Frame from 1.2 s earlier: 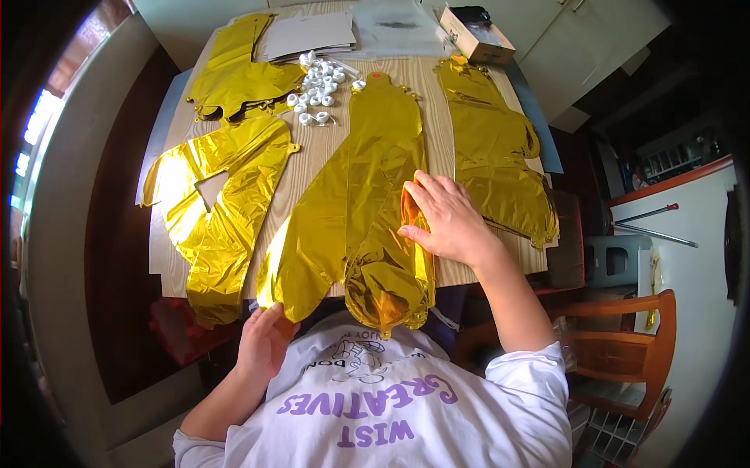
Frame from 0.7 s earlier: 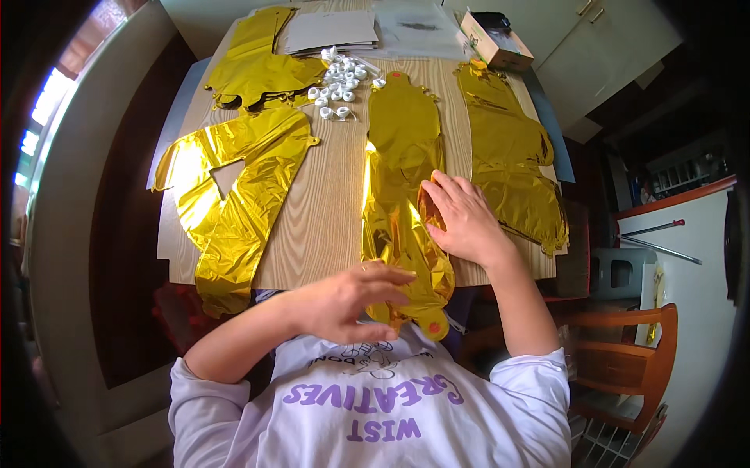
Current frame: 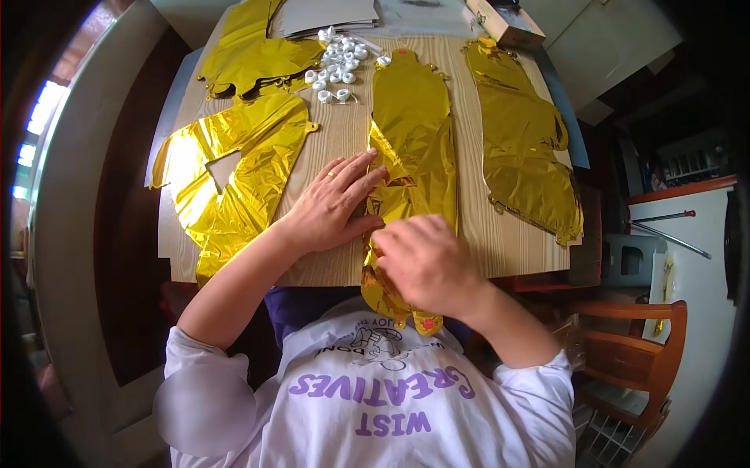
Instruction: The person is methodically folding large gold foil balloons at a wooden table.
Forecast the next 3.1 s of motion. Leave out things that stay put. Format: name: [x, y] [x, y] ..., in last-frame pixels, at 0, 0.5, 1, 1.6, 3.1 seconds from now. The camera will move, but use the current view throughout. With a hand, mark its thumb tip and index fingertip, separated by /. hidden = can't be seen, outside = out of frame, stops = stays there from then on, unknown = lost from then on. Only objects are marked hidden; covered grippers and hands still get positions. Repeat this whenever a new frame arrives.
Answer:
left hand: [375, 219]/[383, 167] [367, 179]/[372, 139] [370, 212]/[383, 171] [373, 214]/[382, 170] [370, 173]/[372, 134]
right hand: [385, 261]/[385, 234] [373, 284]/[367, 254] [363, 280]/[367, 244] [442, 236]/[444, 209] [386, 282]/[375, 256]

